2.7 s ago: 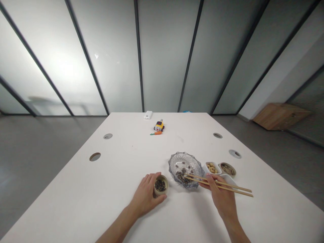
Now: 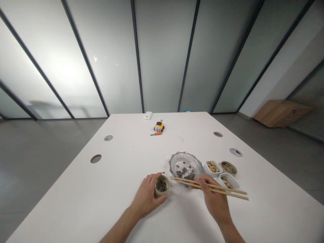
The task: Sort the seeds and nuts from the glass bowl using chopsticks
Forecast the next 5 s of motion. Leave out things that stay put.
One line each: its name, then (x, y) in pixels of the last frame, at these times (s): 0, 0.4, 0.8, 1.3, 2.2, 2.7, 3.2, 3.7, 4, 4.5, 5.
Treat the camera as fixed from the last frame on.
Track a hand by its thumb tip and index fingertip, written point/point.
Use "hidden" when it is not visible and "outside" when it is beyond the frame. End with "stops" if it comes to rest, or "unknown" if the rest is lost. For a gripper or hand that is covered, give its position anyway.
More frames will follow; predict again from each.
pair of wooden chopsticks: (209, 187) (220, 184) (176, 159) (172, 154) (173, 158) (169, 159) (170, 159) (168, 162) (168, 162) (168, 166) (168, 169)
small dark seed: (164, 173) (158, 155) (158, 155) (158, 155) (158, 155) (156, 155) (157, 155) (158, 155) (158, 155) (159, 156) (159, 158)
right hand: (199, 176)/(196, 181) (206, 171)/(202, 175) (168, 155)/(169, 160) (165, 152)/(166, 156) (168, 154)/(168, 159) (162, 155)/(163, 160) (162, 155)/(162, 160) (160, 160)/(161, 165) (160, 160)/(161, 165) (159, 164)/(160, 168) (161, 165)/(161, 169)

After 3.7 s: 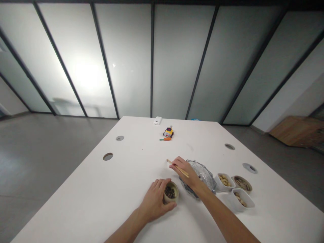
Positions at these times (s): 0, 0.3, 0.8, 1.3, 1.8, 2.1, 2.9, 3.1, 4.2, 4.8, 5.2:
pair of wooden chopsticks: (178, 168) (179, 168) (178, 172) (179, 175) (180, 179) (180, 180) (182, 185) (182, 186) (187, 195) (188, 197) (195, 197)
small dark seed: (167, 161) (167, 160) (168, 162) (168, 164) (168, 165) (168, 166) (168, 169) (169, 170) (170, 175) (171, 176) (171, 172)
right hand: (170, 166)/(171, 170) (171, 166)/(171, 170) (170, 169)/(171, 174) (171, 170)/(171, 174) (172, 176)/(172, 179) (172, 175)/(172, 179) (173, 180)/(174, 183) (173, 180)/(173, 184) (177, 189)/(177, 191) (178, 189)/(177, 191) (185, 189)/(182, 190)

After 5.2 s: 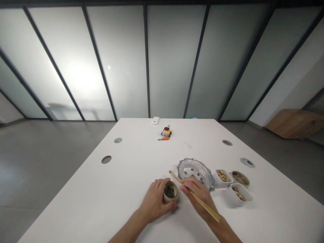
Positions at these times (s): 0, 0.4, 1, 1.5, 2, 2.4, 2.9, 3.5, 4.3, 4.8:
pair of wooden chopsticks: (194, 195) (209, 214) (207, 188) (212, 191) (212, 191) (212, 192) (222, 192) (214, 196) (210, 195) (206, 195)
right hand: (183, 187)/(181, 189) (193, 203)/(192, 207) (197, 182)/(196, 184) (201, 183)/(200, 183) (202, 183)/(200, 185) (203, 184)/(200, 184) (208, 180)/(206, 182) (200, 186)/(198, 195) (197, 186)/(197, 190) (193, 188)/(192, 189)

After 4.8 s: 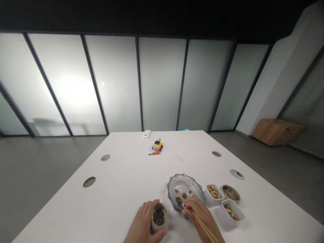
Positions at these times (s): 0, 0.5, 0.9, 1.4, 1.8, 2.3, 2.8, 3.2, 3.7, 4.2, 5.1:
pair of wooden chopsticks: (197, 218) (196, 215) (199, 212) (204, 213) (201, 215) (211, 220) (207, 216) (205, 212) (201, 211) (198, 209) (199, 212)
right hand: (184, 210)/(183, 212) (186, 209)/(183, 211) (188, 203)/(187, 205) (191, 204)/(190, 204) (189, 203)/(187, 206) (193, 209)/(196, 210) (192, 208)/(192, 206) (191, 204)/(192, 205) (188, 203)/(189, 205) stops

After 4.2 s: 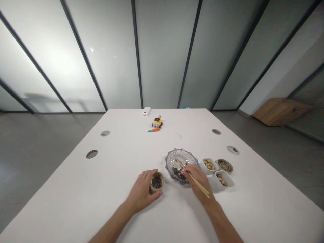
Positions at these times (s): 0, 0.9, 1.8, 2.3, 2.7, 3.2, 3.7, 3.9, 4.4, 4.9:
pair of wooden chopsticks: (193, 178) (193, 180) (205, 188) (205, 179) (206, 179) (206, 179) (206, 179) (206, 179) (206, 180) (201, 180)
right hand: (183, 172)/(182, 172) (184, 172)/(183, 174) (190, 180)/(189, 184) (193, 173)/(193, 174) (194, 172)/(194, 174) (194, 172)/(195, 175) (193, 173)/(194, 174) (192, 173)/(193, 174) (192, 173)/(192, 173) (190, 173)/(189, 174)

